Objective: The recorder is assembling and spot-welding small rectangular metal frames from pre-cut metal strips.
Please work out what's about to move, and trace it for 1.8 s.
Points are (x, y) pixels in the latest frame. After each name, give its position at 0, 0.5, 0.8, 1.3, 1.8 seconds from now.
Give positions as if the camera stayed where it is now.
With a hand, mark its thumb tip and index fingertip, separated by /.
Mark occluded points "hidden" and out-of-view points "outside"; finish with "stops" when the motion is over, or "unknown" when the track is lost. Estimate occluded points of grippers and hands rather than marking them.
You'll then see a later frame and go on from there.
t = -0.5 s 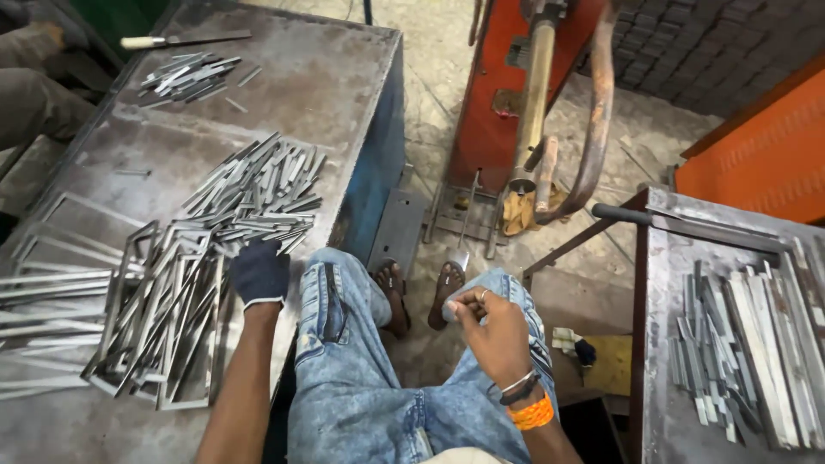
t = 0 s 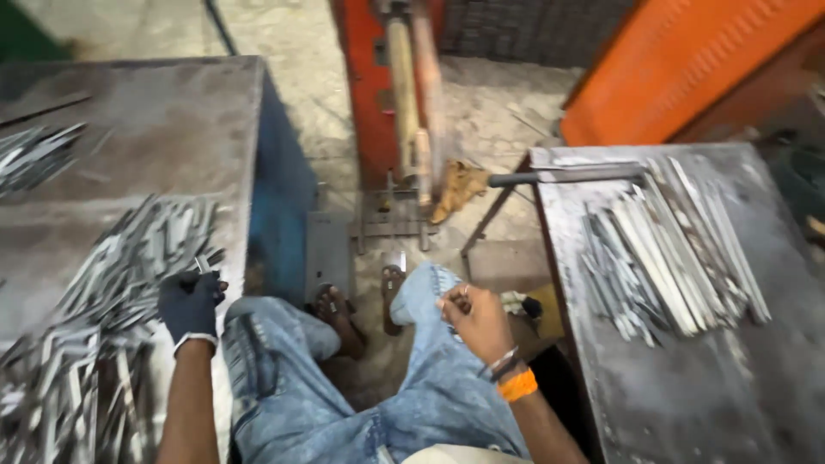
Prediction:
small bunch of short grey metal strips: (205, 266) (386, 302) (423, 302) (448, 315) (449, 323)
left hand: (211, 277)/(201, 283) (398, 279)/(404, 262) (435, 278)/(449, 269) (460, 289)/(474, 281) (463, 297)/(475, 288)
right hand: (440, 305)/(444, 305) (604, 247)/(605, 247) (618, 256)/(624, 260) (615, 265)/(619, 263) (633, 255)/(637, 257)

